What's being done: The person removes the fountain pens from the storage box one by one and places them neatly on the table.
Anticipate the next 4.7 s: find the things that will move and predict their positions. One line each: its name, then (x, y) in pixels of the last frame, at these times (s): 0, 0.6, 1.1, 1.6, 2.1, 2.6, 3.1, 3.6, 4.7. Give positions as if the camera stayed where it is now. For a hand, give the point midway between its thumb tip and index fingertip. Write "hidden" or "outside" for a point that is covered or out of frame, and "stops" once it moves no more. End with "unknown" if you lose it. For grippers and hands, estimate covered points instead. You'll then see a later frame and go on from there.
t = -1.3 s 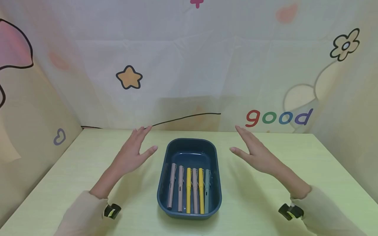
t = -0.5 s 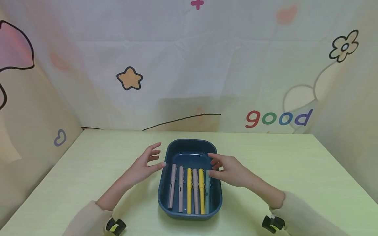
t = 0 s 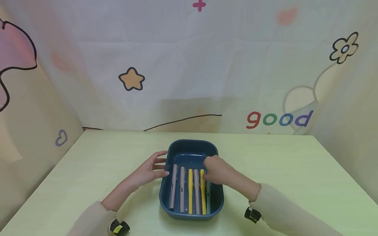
teal fountain pen: (209, 192) (207, 192) (206, 194) (207, 189) (209, 171) (213, 160) (230, 155) (244, 155) (260, 163)
right hand: (206, 172) (203, 177) (201, 180) (203, 176) (204, 159) (210, 149) (226, 143) (239, 144) (254, 154)

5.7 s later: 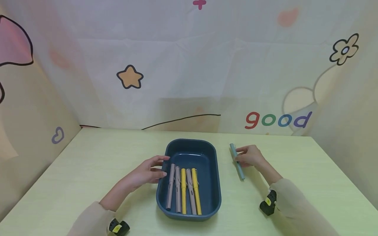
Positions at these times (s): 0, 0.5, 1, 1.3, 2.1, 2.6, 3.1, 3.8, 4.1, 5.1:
right hand: (234, 153) (229, 153) (229, 154) (228, 154) (230, 153) (231, 149) (216, 157) (199, 167) (195, 177) (195, 180)

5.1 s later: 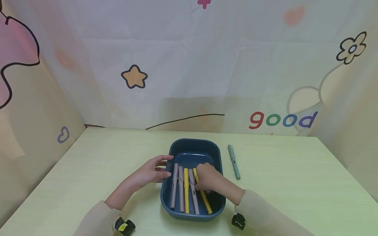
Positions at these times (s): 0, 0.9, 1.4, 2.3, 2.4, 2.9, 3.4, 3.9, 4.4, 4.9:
yellow fountain pen: (203, 192) (201, 171) (212, 163) (239, 152) (241, 152) (248, 154) (252, 160) (248, 163) stops
right hand: (199, 180) (198, 159) (208, 150) (235, 142) (237, 143) (242, 145) (246, 150) (242, 152) stops

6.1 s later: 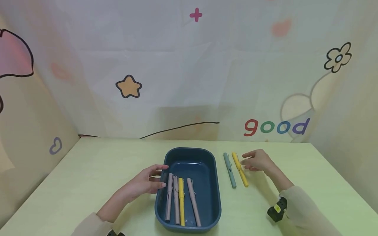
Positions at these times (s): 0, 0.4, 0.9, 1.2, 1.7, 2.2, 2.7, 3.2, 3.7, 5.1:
mauve fountain pen: (194, 202) (194, 202) (194, 202) (194, 202) (194, 202) (194, 202) (194, 201) (195, 201) (194, 189) (199, 173)
right hand: (240, 158) (236, 152) (223, 157) (213, 163) (198, 172) (191, 183) (193, 191) (193, 193) (191, 179) (196, 163)

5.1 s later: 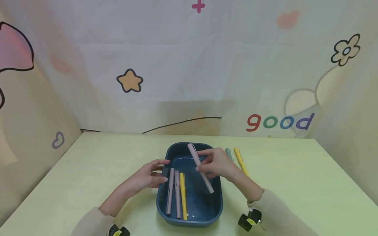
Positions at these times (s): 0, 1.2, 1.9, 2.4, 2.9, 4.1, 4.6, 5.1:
mauve fountain pen: (201, 168) (212, 162) (227, 153) (244, 151) (252, 154) (253, 163) stops
right hand: (198, 158) (210, 150) (225, 144) (240, 143) (247, 148) (249, 156) stops

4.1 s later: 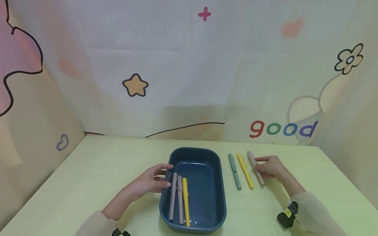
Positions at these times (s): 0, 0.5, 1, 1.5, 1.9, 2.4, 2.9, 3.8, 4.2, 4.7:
right hand: (252, 162) (253, 163) (252, 164) (252, 165) (252, 165) (255, 160) (249, 154) (204, 170) (194, 178) (190, 185)

